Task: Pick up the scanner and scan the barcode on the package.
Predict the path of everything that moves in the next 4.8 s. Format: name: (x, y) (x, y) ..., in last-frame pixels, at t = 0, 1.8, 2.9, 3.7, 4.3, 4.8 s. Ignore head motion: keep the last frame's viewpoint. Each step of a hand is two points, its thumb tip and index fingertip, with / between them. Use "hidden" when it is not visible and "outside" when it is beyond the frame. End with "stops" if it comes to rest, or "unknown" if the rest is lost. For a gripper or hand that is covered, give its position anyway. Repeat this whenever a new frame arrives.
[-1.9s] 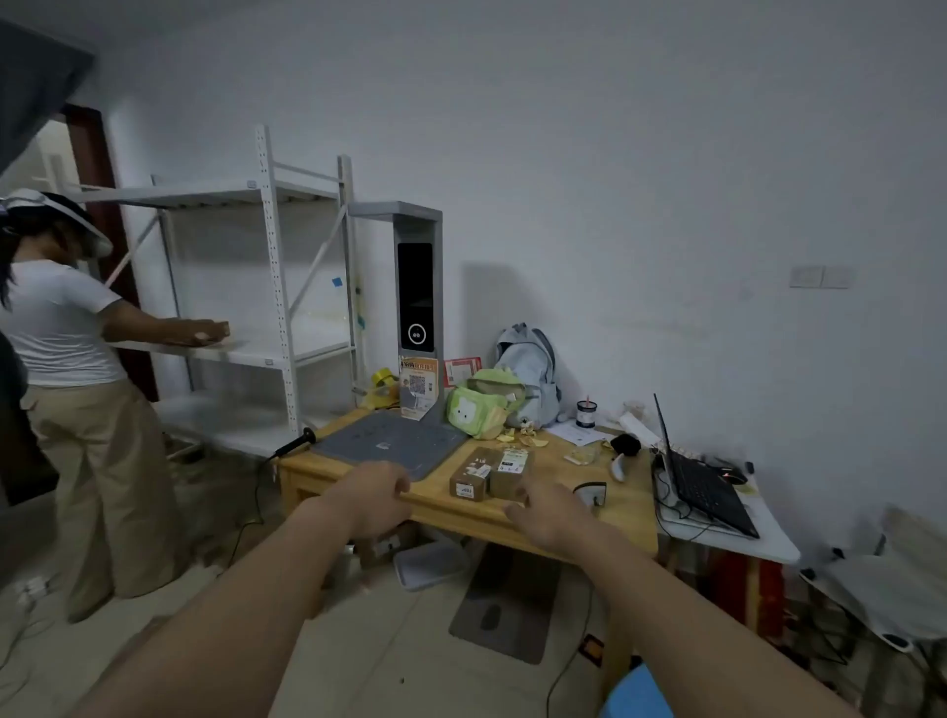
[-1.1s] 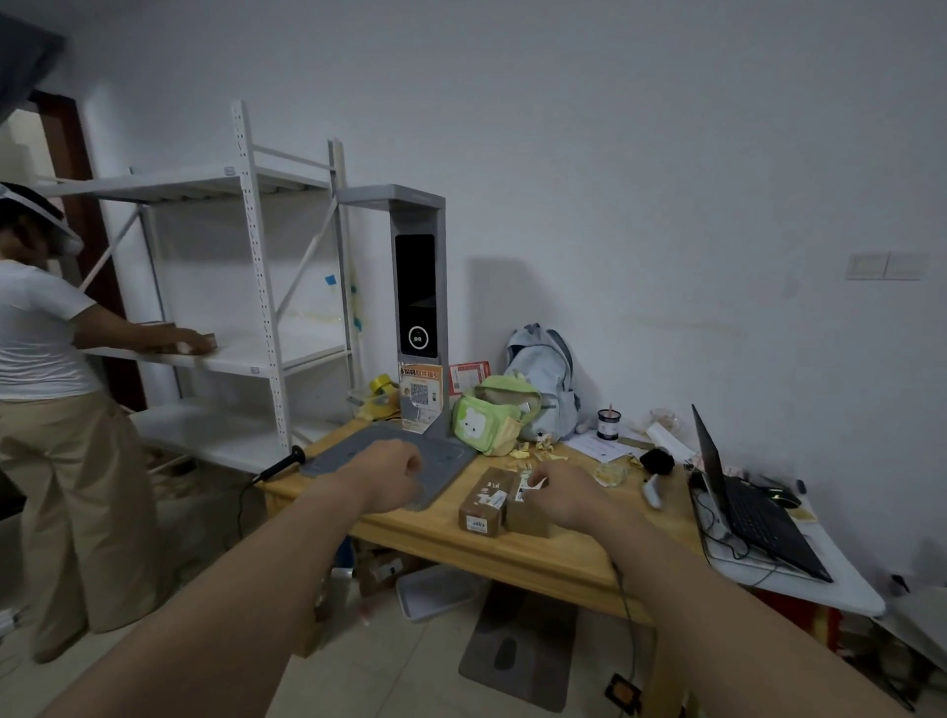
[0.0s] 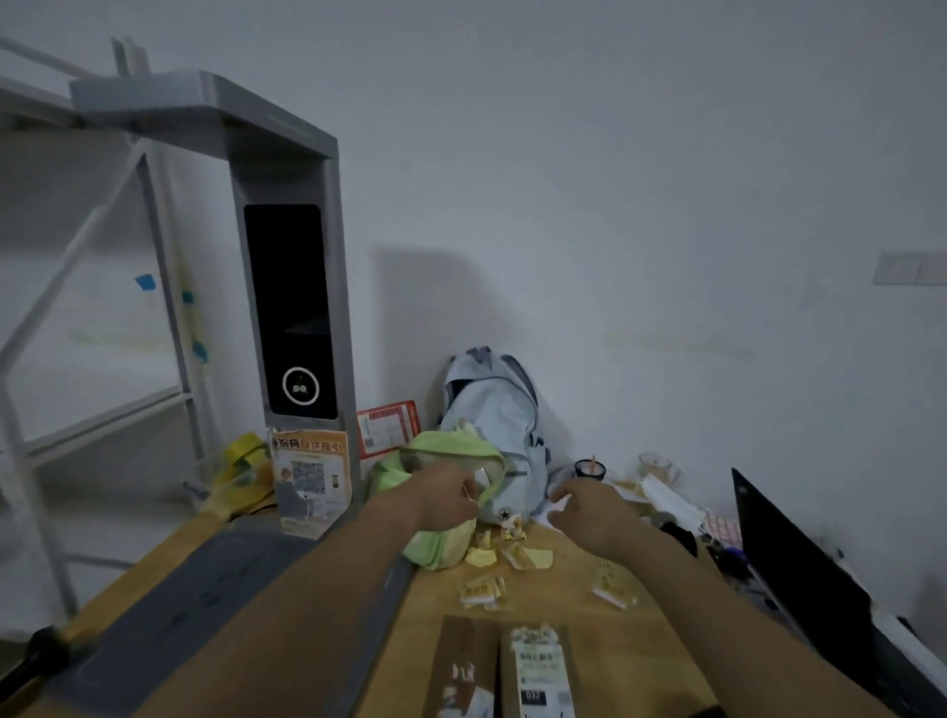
handheld barcode scanner: (709, 714) outside (568, 635) (570, 639) outside outside
left hand: (474, 506)/(475, 503) (522, 694)/(496, 691) unknown
right hand: (549, 511)/(549, 501) outside (532, 579)/(536, 623) (531, 583)/(537, 627) outside outside

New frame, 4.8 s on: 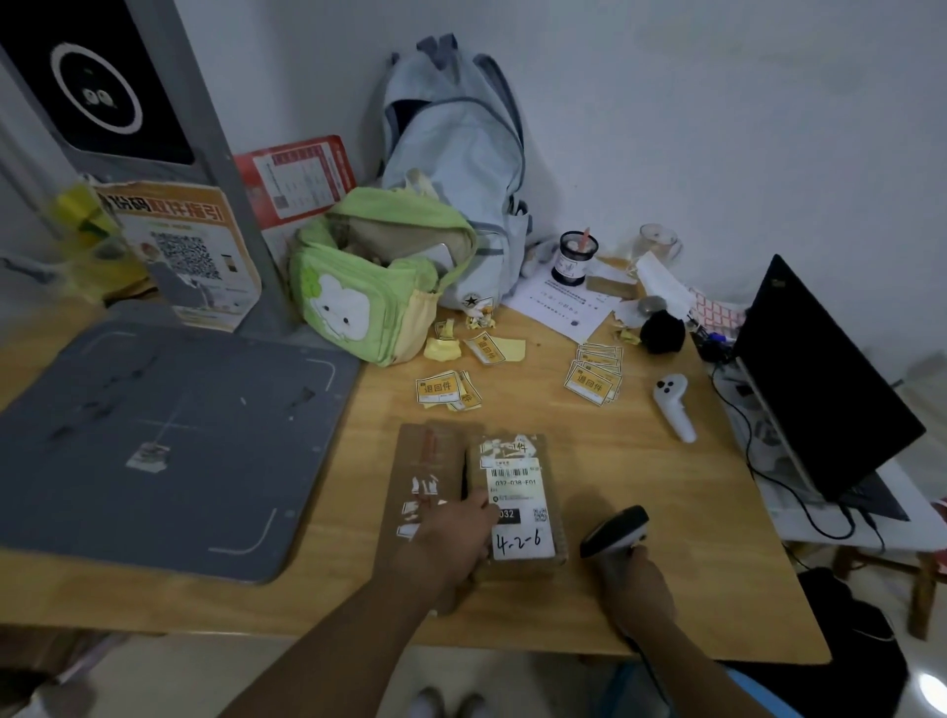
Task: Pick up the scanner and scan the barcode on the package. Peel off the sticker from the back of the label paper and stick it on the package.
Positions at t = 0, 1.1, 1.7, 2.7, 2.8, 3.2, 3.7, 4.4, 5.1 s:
handheld barcode scanner: (617, 560) (626, 525) stops
orange and white label sticker: (485, 348) (485, 348) (485, 348) (495, 319) (496, 322) (499, 324) (501, 278) (518, 234) (522, 180)
left hand: (471, 538)/(487, 515) (451, 409)/(457, 402) (486, 361)/(487, 361) (497, 340)/(491, 329) (496, 341)/(491, 332) (501, 339)/(493, 328) (518, 279)/(521, 277) (526, 224)/(539, 243) (498, 147)/(525, 158)
right hand: (599, 555)/(616, 565) (559, 409)/(552, 406) (537, 367)/(532, 364) (502, 364)/(500, 364) (509, 360)/(506, 352) (512, 333)/(504, 337) (509, 258)/(518, 272) (534, 214)/(529, 234) (621, 211)/(611, 226)

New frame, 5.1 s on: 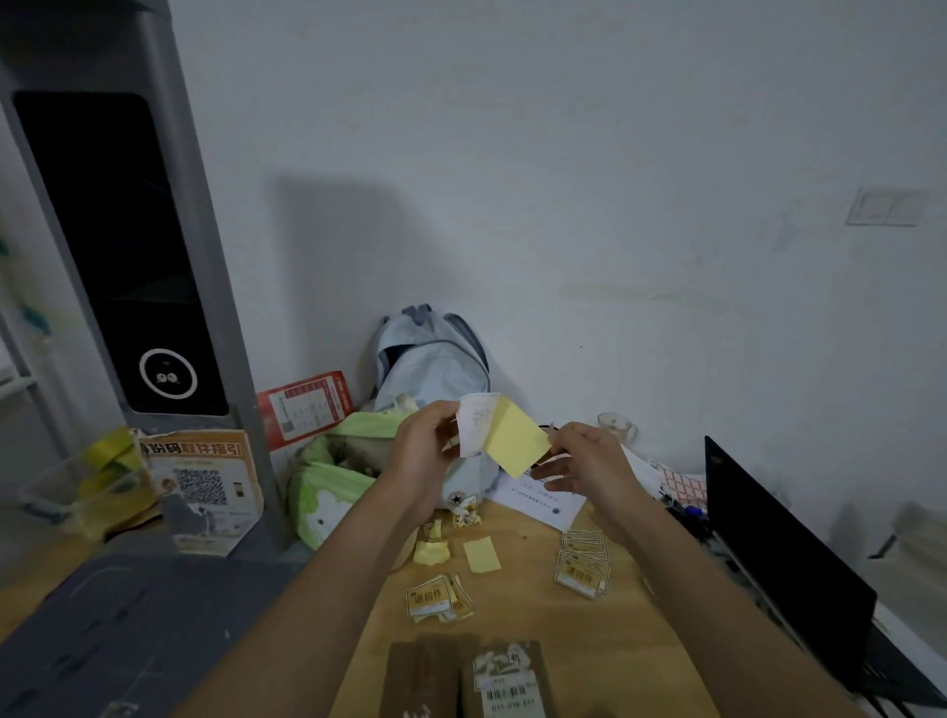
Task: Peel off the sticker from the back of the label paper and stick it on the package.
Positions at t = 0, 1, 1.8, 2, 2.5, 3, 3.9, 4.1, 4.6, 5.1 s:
small cardboard package marked 4-2-6: (507, 690) (507, 690) (507, 690) (507, 690) (507, 690) (507, 690) (507, 690) (507, 690) (507, 690) (515, 656)
orange and white label sticker: (475, 423) (503, 426) (540, 413) (533, 422) (510, 430) (488, 482) (495, 631) (498, 644) (502, 647) (509, 607)
pale yellow backing paper: (516, 437) hidden (452, 475) (448, 497) (437, 556) stops
left hand: (456, 405)/(475, 410) (501, 456)/(506, 419) (461, 492)/(462, 484) (469, 485)/(439, 461) (495, 445)/(491, 432) (475, 491)/(465, 485) (473, 634)/(476, 639) (479, 647)/(485, 648) (476, 656)/(453, 624) (482, 576)/(484, 581)
right hand: (548, 436)/(542, 449) (511, 432)/(521, 420) (552, 411)/(559, 389) (554, 420)/(552, 398) (515, 414)/(513, 416) (501, 477)/(498, 458) (516, 642)/(534, 587) (514, 656)/(533, 604) (509, 658)/(555, 609) (525, 610)/(524, 658)

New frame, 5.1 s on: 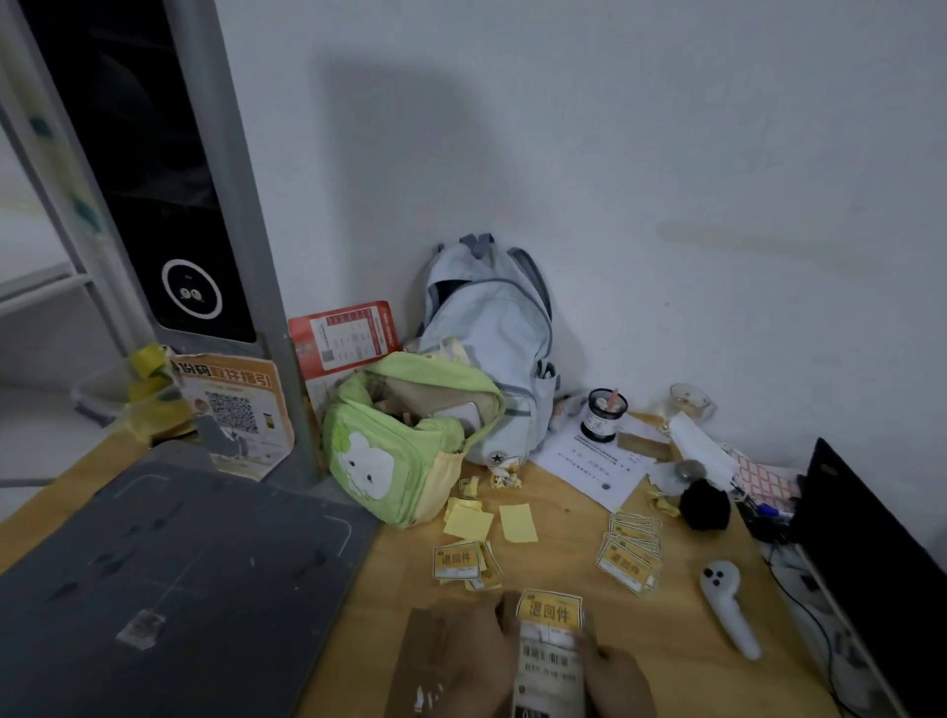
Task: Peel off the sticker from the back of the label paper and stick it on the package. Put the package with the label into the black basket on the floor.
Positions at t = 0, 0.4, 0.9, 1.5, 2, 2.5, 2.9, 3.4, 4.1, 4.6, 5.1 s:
small cardboard package marked 4-2-6: (549, 674) (538, 609) (617, 528) hidden hidden hidden hidden hidden hidden hidden hidden
orange and white label sticker: (549, 614) (555, 503) (668, 390) hidden hidden hidden hidden hidden hidden hidden hidden
left hand: (520, 568)/(522, 569) (519, 498)/(521, 489) (613, 396)/(609, 359) unknown
right hand: (566, 617)/(558, 670) (579, 516)/(576, 551) (711, 409)/(688, 452) unknown

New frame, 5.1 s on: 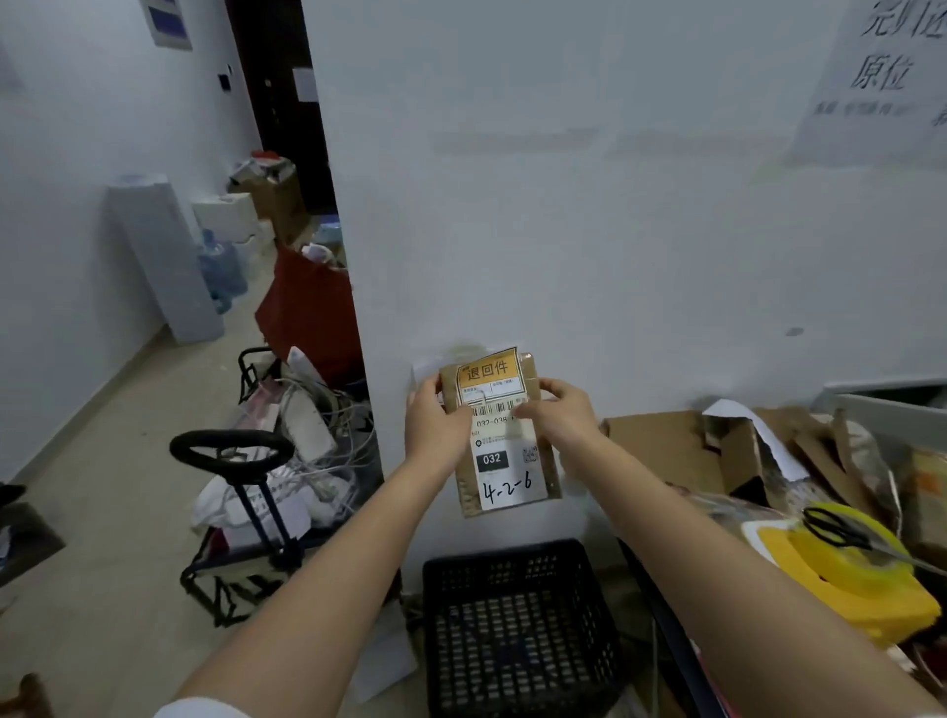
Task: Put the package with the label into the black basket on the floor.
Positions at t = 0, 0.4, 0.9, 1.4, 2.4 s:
small cardboard package marked 4-2-6: (500, 434) (478, 431) (467, 477) (468, 568) (469, 641)
orange and white label sticker: (490, 376) (478, 392) (464, 448) (466, 542) (467, 617)
left hand: (463, 405)/(452, 375) (458, 422)/(439, 379) (457, 480)/(455, 461) (458, 579)/(459, 549) (462, 648)/(461, 639)
right hand: (512, 412)/(524, 383) (493, 421)/(502, 402) (487, 469)/(487, 458) (486, 572)/(486, 560) (479, 650)/(478, 639)

